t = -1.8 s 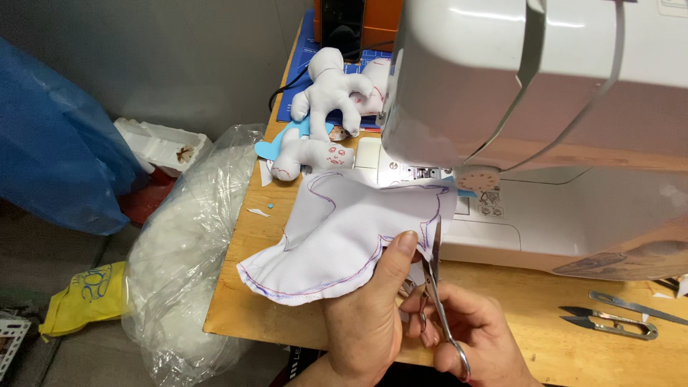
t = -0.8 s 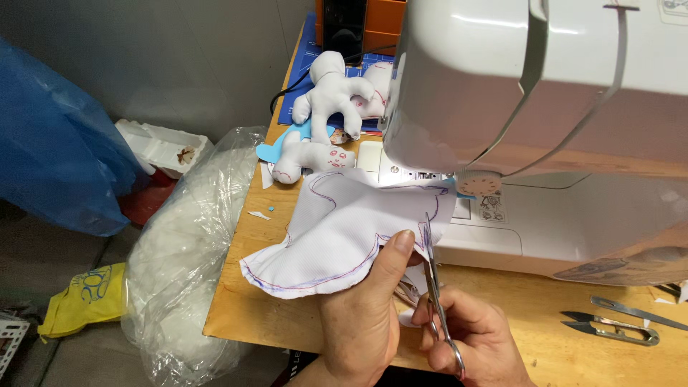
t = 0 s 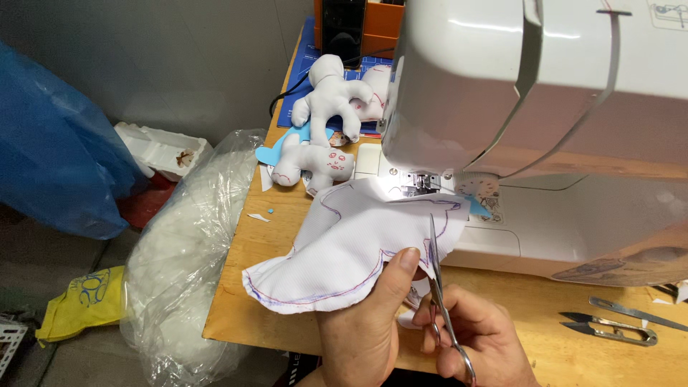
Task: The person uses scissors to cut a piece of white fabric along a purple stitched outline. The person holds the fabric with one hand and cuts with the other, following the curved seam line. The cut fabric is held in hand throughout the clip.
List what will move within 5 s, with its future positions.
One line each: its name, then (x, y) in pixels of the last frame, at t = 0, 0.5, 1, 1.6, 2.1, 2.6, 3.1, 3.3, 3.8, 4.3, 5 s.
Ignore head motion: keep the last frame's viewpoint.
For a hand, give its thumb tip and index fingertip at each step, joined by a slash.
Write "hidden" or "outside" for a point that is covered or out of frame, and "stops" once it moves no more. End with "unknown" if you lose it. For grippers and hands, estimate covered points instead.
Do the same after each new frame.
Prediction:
white fabric with purple outline: (356, 244) (356, 243) (360, 245) (345, 243) (377, 277) (375, 282) (381, 270) (383, 268) (383, 266) (409, 300) (389, 282)
silver metal scissors: (439, 290) (437, 289) (442, 289) (446, 301) (436, 311) (438, 317) (434, 317) (435, 317) (436, 313) (457, 313) (446, 307)
left hand: (413, 256)/(396, 239) (410, 257)/(388, 236) (415, 263)/(392, 240) (152, 256)/(279, 184) (385, 286)/(384, 196) (393, 282)/(378, 190) (401, 284)/(361, 163) (405, 285)/(356, 160) (404, 281)/(357, 159) (408, 276)/(418, 251) (411, 277)/(403, 239)
right hand: (446, 368)/(427, 331) (447, 370)/(427, 337) (432, 362)/(429, 332) (479, 374)/(448, 351) (455, 374)/(438, 370) (460, 379)/(439, 372) outside/(436, 367) outside/(435, 366) outside/(438, 362) (456, 385)/(435, 318) (473, 383)/(435, 352)

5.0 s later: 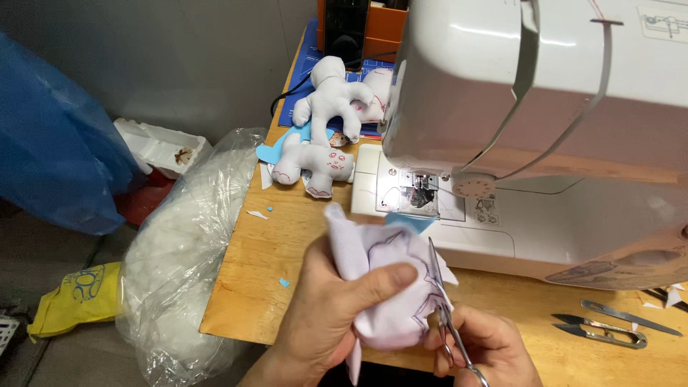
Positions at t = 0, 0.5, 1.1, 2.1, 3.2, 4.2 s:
left hand: (411, 274)/(403, 238) (418, 272)/(387, 243) (419, 266)/(382, 236) (422, 270)/(399, 236) (418, 268)/(396, 227) (410, 260)/(396, 209)
right hand: (469, 381)/(432, 351) (466, 363)/(436, 346) (463, 377)/(434, 353) (472, 377)/(439, 353) (476, 371)/(446, 351) (452, 367)/(457, 353)

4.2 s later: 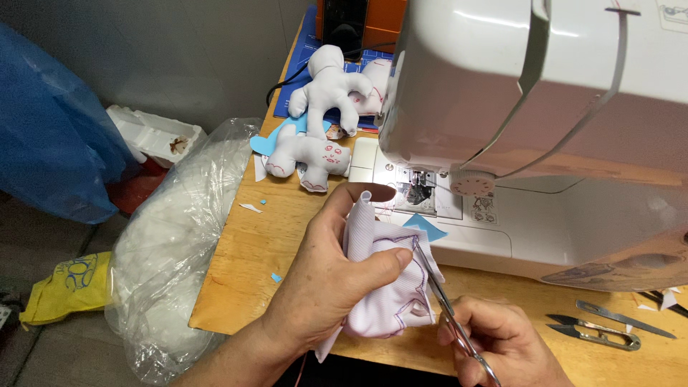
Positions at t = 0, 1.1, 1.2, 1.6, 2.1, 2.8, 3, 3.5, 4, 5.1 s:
white fabric with purple outline: (385, 274) (381, 278) (381, 279) (383, 277) (388, 274) (401, 275) (404, 281) (404, 282) (406, 285) (413, 287)
silver metal scissors: (446, 307) (446, 307) (446, 307) (448, 307) (447, 300) (450, 300) (453, 299) stops
left hand: (406, 259)/(393, 205) (406, 278)/(411, 204) (404, 278)/(411, 204) (407, 279)/(414, 204) (412, 271)/(411, 201) (412, 250)/(393, 252) (419, 260)/(396, 243) (423, 259)/(396, 233) (427, 264)/(394, 236) (430, 269)/(402, 231)
right hand: (446, 367)/(451, 351) (484, 385)/(457, 351) (482, 386)/(458, 352) (468, 375)/(459, 353) (478, 377)/(451, 345) (473, 374)/(445, 345) (476, 374)/(447, 343) (478, 373)/(436, 341) (464, 371)/(441, 343) (469, 364)/(441, 342)

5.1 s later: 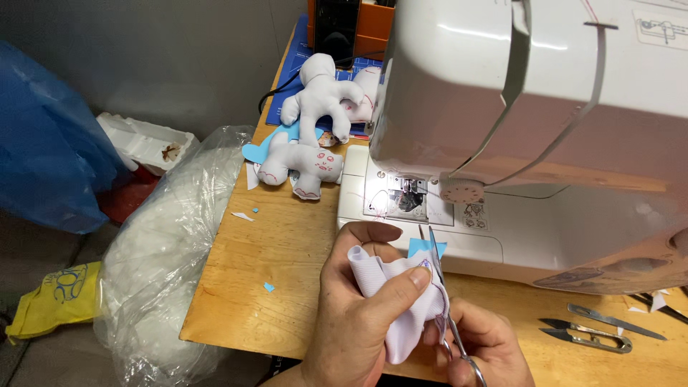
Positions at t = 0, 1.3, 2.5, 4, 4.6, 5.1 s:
white fabric with purple outline: (404, 296) (372, 305) (364, 317) (326, 252) (340, 269) (344, 256)
silver metal scissors: (445, 301) (458, 322) (464, 333) (430, 315) (429, 321) (424, 322)
left hand: (420, 277)/(393, 239) (414, 309)/(409, 243) (417, 321)/(420, 256) (299, 313)/(336, 282) (385, 290)/(377, 265) (388, 284)/(373, 267)
right hand: (461, 372)/(435, 349) outside/(477, 377) outside/(490, 375) outside/(430, 377) outside/(429, 380) outside/(422, 371)

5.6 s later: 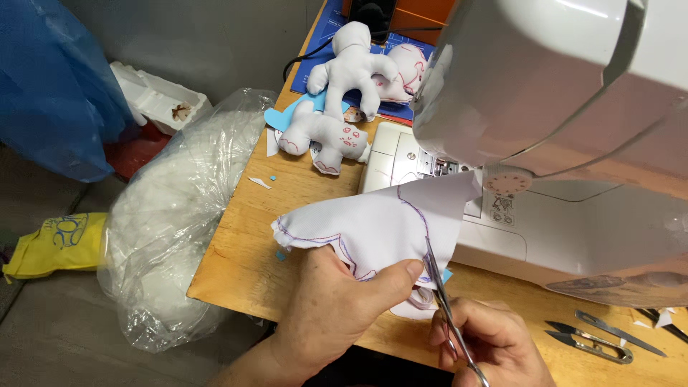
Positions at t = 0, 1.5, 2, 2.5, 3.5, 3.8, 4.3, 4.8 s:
silver metal scissors: (445, 307) (450, 305) (450, 303) (451, 302) (449, 297) (451, 297) (455, 292) (447, 291)
left hand: (415, 266)/(404, 250) (424, 274)/(410, 259) (425, 276)/(414, 258) (426, 278)/(409, 260) (430, 265)/(414, 243) (431, 268)/(412, 245) (431, 266)/(395, 227) (424, 262)/(373, 208)
right hand: (472, 385)/(438, 354) (489, 382)/(437, 355) (452, 353)/(438, 352) (451, 356)/(437, 346) (453, 350)/(439, 336) (467, 361)/(440, 337) (472, 372)/(430, 336) (449, 359)/(427, 338)

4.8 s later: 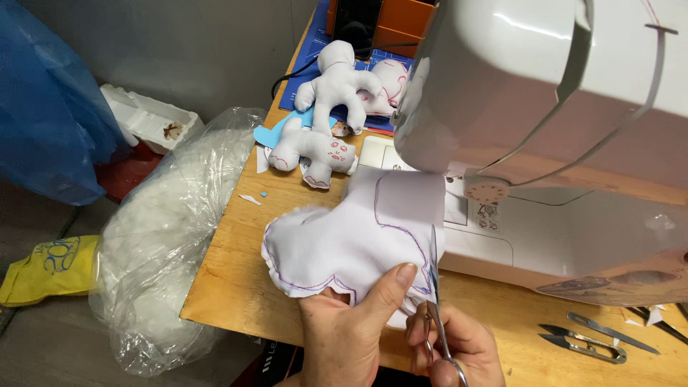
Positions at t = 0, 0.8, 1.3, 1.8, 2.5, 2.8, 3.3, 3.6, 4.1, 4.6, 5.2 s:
white fabric with purple outline: (360, 239) (354, 222) (364, 227) (361, 224) (363, 228) (365, 231) (364, 228) (363, 227) (365, 229) (362, 225) (375, 239)
left hand: (409, 273)/(358, 222) (399, 253)/(352, 207) (407, 262)/(371, 221) (404, 258)/(365, 204) (403, 269)/(350, 189) (405, 272)/(361, 197) (401, 270)/(367, 194) (395, 260)/(365, 193) (399, 270)/(372, 197) (395, 269)/(372, 197) (401, 285)/(381, 214)
right hand: (438, 368)/(418, 348) (434, 374)/(417, 357) (443, 377)/(426, 346) (445, 376)/(421, 352) (449, 372)/(434, 354) (450, 374)/(426, 352) (459, 378)/(433, 356) (432, 354)/(434, 359) (463, 377)/(430, 356) (435, 365)/(440, 361) (479, 377)/(433, 354)

